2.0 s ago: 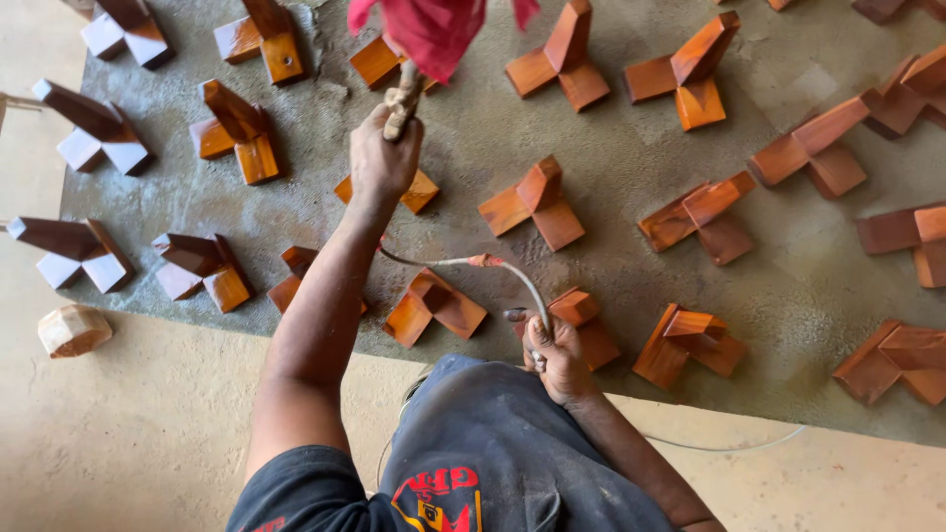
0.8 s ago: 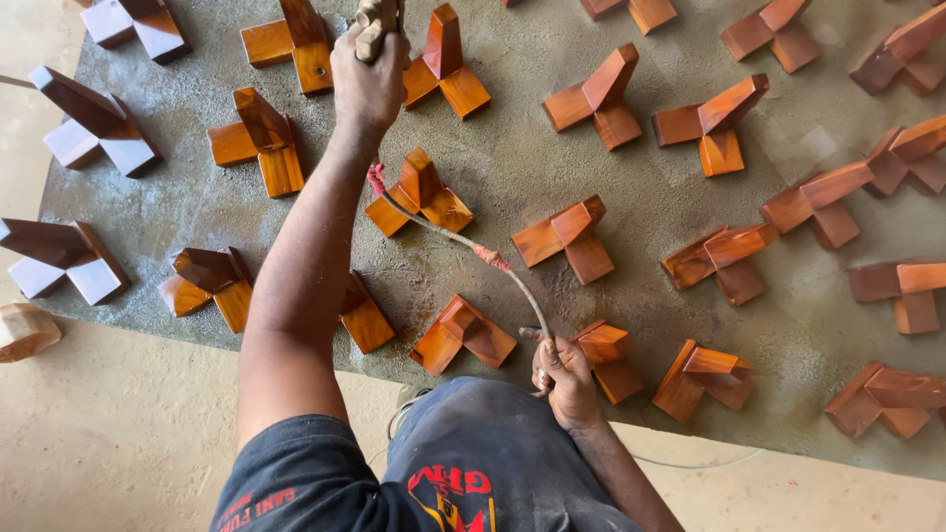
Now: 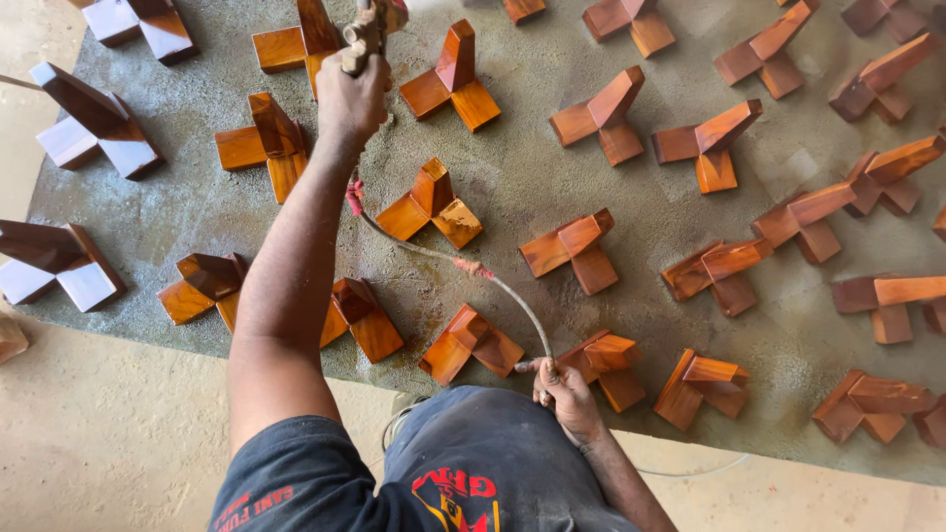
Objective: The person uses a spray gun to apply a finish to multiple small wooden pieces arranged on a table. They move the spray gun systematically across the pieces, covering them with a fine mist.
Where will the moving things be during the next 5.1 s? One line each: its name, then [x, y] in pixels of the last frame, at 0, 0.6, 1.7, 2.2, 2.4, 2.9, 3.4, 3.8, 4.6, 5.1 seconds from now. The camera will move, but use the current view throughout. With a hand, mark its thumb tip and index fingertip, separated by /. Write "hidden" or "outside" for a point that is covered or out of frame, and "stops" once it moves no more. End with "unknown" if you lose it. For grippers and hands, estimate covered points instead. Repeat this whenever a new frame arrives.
spray gun with red cloth on its cup: [370, 27] outside outside outside outside outside outside outside outside outside
air hose with red tape: [471, 267] [498, 248] [558, 222] [516, 187] [501, 186] [494, 191] [500, 187] [521, 213] [602, 233] [624, 236]
left hand: [371, 58]/[381, 81] [464, 42]/[461, 37] outside unknown
right hand: [545, 363]/[522, 371] [561, 349]/[538, 360] [593, 340]/[567, 350] [555, 326]/[524, 324] [549, 326]/[519, 322] [549, 325]/[520, 322] [548, 328]/[520, 324] [571, 340]/[540, 344] [621, 368]/[596, 375] [640, 368]/[608, 375]

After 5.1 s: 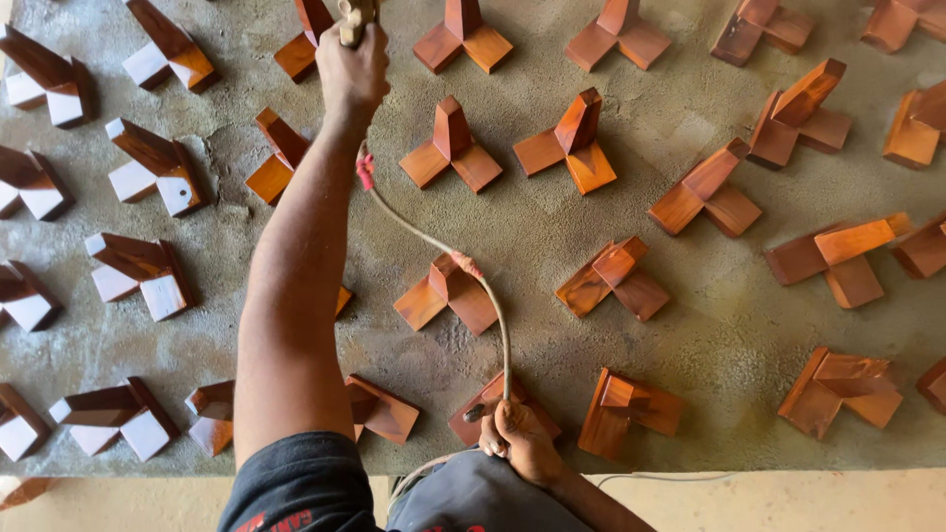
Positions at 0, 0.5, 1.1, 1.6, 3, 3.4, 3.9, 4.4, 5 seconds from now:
spray gun with red cloth on its cup: [356, 18] [337, 32] [512, 8] [545, 5] outside [505, 26] [490, 97] [445, 115] [379, 123]
air hose with red tape: [464, 263] [456, 282] [578, 272] [594, 268] [608, 261] [595, 281] [571, 324] [570, 323] [551, 317]
left hand: [366, 28]/[380, 47] [352, 48]/[347, 66] [516, 32]/[508, 55] [548, 32]/[532, 47] [531, 14]/[515, 34] [507, 81]/[498, 92] [487, 179]/[470, 174] [459, 170]/[450, 167] [397, 164]/[406, 178]
right hand: [504, 405]/[476, 419] [514, 417]/[485, 432] [632, 417]/[594, 433] [656, 402]/[625, 422] [661, 398]/[657, 437] [662, 404]/[630, 424] [645, 413]/[617, 432] [629, 430]/[598, 447] [624, 432]/[591, 448]

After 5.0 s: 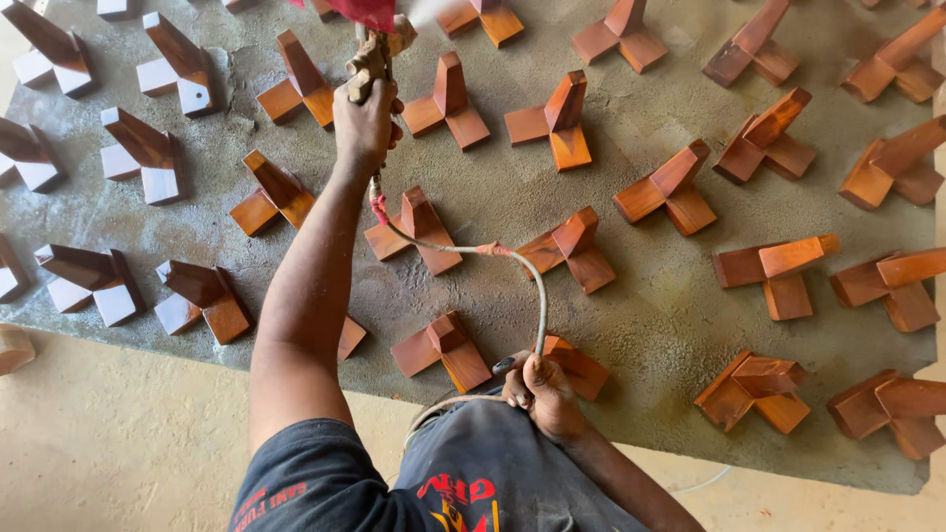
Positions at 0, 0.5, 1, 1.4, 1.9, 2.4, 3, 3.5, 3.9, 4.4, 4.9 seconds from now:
spray gun with red cloth on its cup: [375, 41] [315, 57] [332, 56] [368, 70] [432, 69] [367, 67] [272, 161] [251, 192] [256, 197] [323, 210] [417, 236]
air hose with red tape: [494, 250] [478, 252] [461, 259] [454, 274] [465, 278] [467, 270] [399, 318] [373, 343] [389, 336] [412, 349] [493, 402]
left hand: [385, 82]/[391, 99] [341, 102]/[353, 118] [352, 102]/[361, 118] [371, 123]/[377, 136] [421, 123]/[415, 122] [377, 107]/[377, 111] [294, 212]/[308, 216] [269, 245]/[281, 258] [277, 245]/[288, 249] [328, 262]/[327, 250] [415, 307]/[410, 296]
right hand: [534, 360]/[504, 372] [525, 361]/[499, 372] [515, 362]/[489, 373] [521, 366]/[492, 375] [519, 370]/[490, 381] [511, 376]/[483, 387] [470, 394]/[444, 407] [448, 410]/[429, 419] [446, 415]/[427, 422] [466, 425]/[446, 440] [543, 462]/[517, 470]

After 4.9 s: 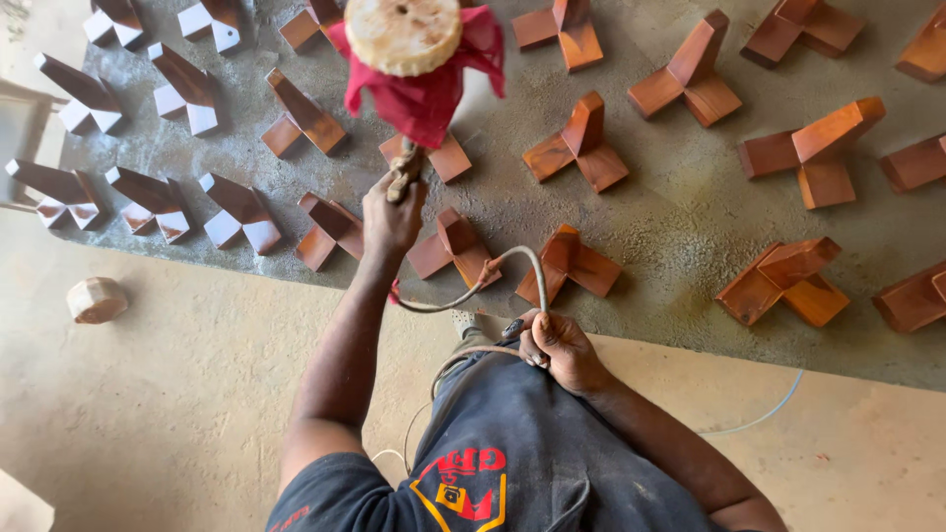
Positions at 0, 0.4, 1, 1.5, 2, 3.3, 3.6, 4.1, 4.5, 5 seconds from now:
spray gun with red cloth on its cup: [414, 111] [422, 113] [393, 199] [327, 264] [313, 279] [256, 275] [272, 289] [264, 280] [267, 312] [305, 385]
air hose with red tape: [492, 267] [533, 274] [514, 334] [460, 376] [428, 408] [406, 399] [398, 418] [394, 408] [391, 431] [401, 499]
left hand: [417, 182]/[414, 176] [438, 181]/[435, 179] [422, 275]/[430, 278] [365, 322]/[373, 326] [342, 336]/[351, 332] [298, 317]/[312, 323] [310, 342]/[314, 340] [301, 329]/[311, 326] [303, 370]/[315, 363] [331, 446]/[340, 430]
right hand: [541, 321]/[518, 333] [570, 333]/[543, 352] [560, 360]/[536, 380] [509, 393]/[490, 412] [488, 447]/[467, 461] [469, 452]/[449, 462] [466, 451]/[445, 461] [441, 458]/[420, 471] [432, 480]/[417, 489] [463, 515]/[448, 527]

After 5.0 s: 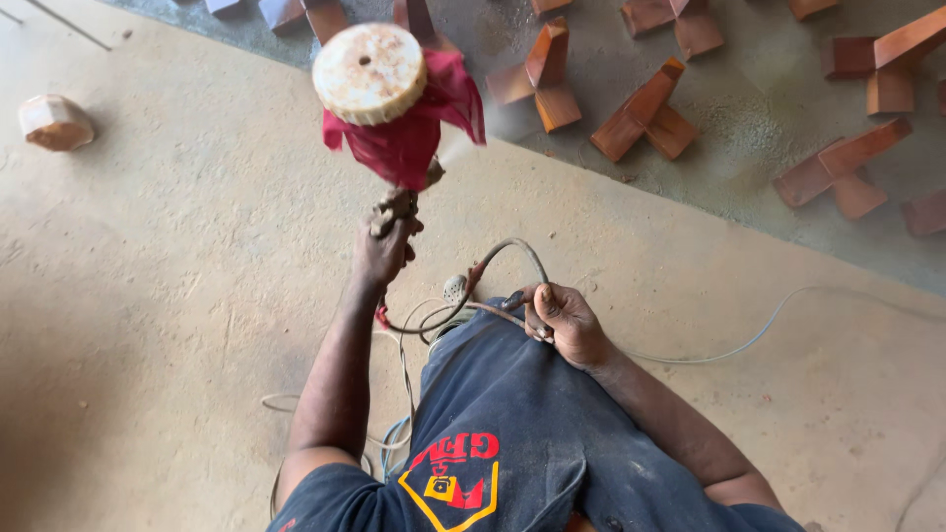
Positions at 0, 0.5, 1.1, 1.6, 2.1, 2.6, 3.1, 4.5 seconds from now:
spray gun with red cloth on its cup: [393, 145] [381, 204] [385, 211] [466, 232] [488, 243] [447, 260] [360, 216] [305, 173]
air hose with red tape: [477, 272] [545, 331] [541, 333] [540, 376] [584, 371] [585, 381] [513, 334] [446, 294]
left hand: [407, 217]/[413, 208] [424, 265]/[426, 263] [430, 265]/[437, 262] [473, 300]/[478, 301] [499, 310]/[506, 307] [477, 321]/[483, 325] [400, 275]/[408, 278] [343, 232]/[356, 241]
right hand: [544, 289]/[520, 306] [596, 363]/[567, 377] [572, 374]/[543, 393] [563, 394]/[536, 409] [591, 395]/[581, 418] [614, 395]/[591, 415] [545, 348]/[522, 366] [504, 307]/[480, 329]

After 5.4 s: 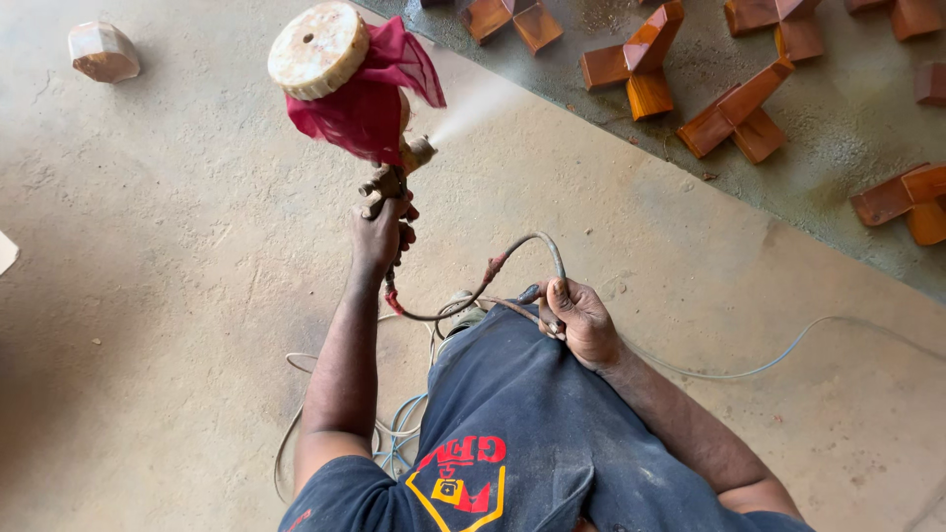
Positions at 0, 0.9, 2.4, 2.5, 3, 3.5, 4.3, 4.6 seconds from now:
spray gun with red cloth on its cup: [364, 121] [368, 126] [604, 222] [578, 218] [619, 238] [727, 267] [785, 260] [750, 232]
air hose with red tape: [494, 267] [483, 270] [686, 366] [686, 364] [707, 375] [808, 395] [874, 379] [852, 353]
left hand: [399, 199]/[407, 201] [393, 193]/[400, 199] [603, 294]/[602, 291] [584, 291]/[586, 288] [623, 306]/[624, 311] [727, 335]/[724, 331] [791, 325]/[786, 317] [760, 298]/[753, 296]
right hand: [556, 284]/[528, 302] [538, 299]/[513, 314] [717, 380]/[678, 390] [713, 384]/[674, 395] [720, 393]/[701, 411] [824, 412]/[798, 428] [875, 405]/[860, 425] [869, 384]/[850, 408]

